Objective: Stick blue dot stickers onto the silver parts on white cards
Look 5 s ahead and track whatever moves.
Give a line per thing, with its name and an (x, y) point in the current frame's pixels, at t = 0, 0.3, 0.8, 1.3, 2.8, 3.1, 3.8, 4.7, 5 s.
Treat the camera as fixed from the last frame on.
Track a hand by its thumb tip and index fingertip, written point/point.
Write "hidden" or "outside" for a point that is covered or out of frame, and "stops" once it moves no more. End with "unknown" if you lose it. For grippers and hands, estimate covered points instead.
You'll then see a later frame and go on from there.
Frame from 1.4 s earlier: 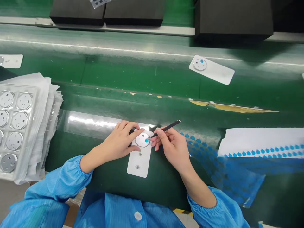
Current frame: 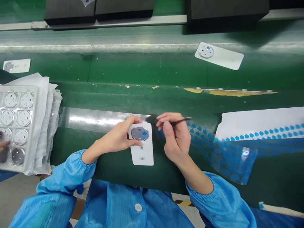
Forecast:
white card with silver disc: (142, 144) (146, 142) (137, 139) (134, 141) (168, 58) (183, 48) stops
white card with silver disc: (17, 66) (17, 66) (17, 66) (17, 66) (17, 66) (20, 66) (32, 52) (137, 145) (138, 145)
black tweezers: (177, 122) (155, 124) (154, 126) (150, 136) hidden (195, 84) (180, 110) (183, 111) (160, 119)
blue dot sticker: (144, 134) (144, 128) (143, 126) hidden (170, 29) (197, 45) stops
blue dot sticker: hidden hidden hidden hidden hidden hidden hidden (162, 123) (142, 131)
left hand: (144, 145)/(142, 126) (147, 141)/(140, 122) (144, 131)/(137, 120) (141, 129)/(135, 123) (93, 78)/(94, 74) (34, 44)/(27, 43) (30, 34)/(8, 37) (136, 137)/(143, 123) (136, 137)/(140, 124)
right hand: (167, 124)/(159, 123) (145, 130)/(145, 132) (144, 131)/(142, 131) (141, 136)/(140, 138) (180, 75)/(174, 86) (185, 84)/(178, 85) (171, 112)/(166, 115) (171, 113)/(166, 117) (150, 120)/(148, 125)

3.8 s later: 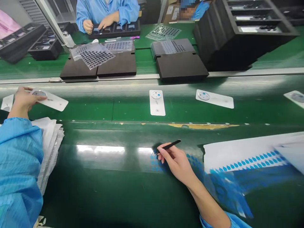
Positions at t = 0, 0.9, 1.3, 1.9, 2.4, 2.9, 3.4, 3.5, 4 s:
white card with silver disc: (49, 99) (134, 184) (135, 183) (136, 182) (136, 182) (138, 182) (139, 183) stops
black tweezers: (168, 146) (171, 149) (153, 155) (154, 155) (154, 154) (153, 156) (146, 165) stops
blue dot sticker: hidden (155, 159) (138, 168) stops
left hand: (50, 88)/(33, 90) (133, 174)/(138, 158) (133, 173)/(136, 159) (134, 173)/(137, 158) (134, 172)/(136, 158) (135, 183)/(136, 157) (140, 181)/(134, 158) stops
right hand: (161, 149)/(158, 150) (160, 151)/(158, 153) (143, 157)/(144, 160) (144, 157)/(145, 159) (144, 157)/(144, 160) (144, 159)/(144, 160) (138, 170)/(137, 169) (136, 171)/(137, 171) (137, 171)/(139, 174)

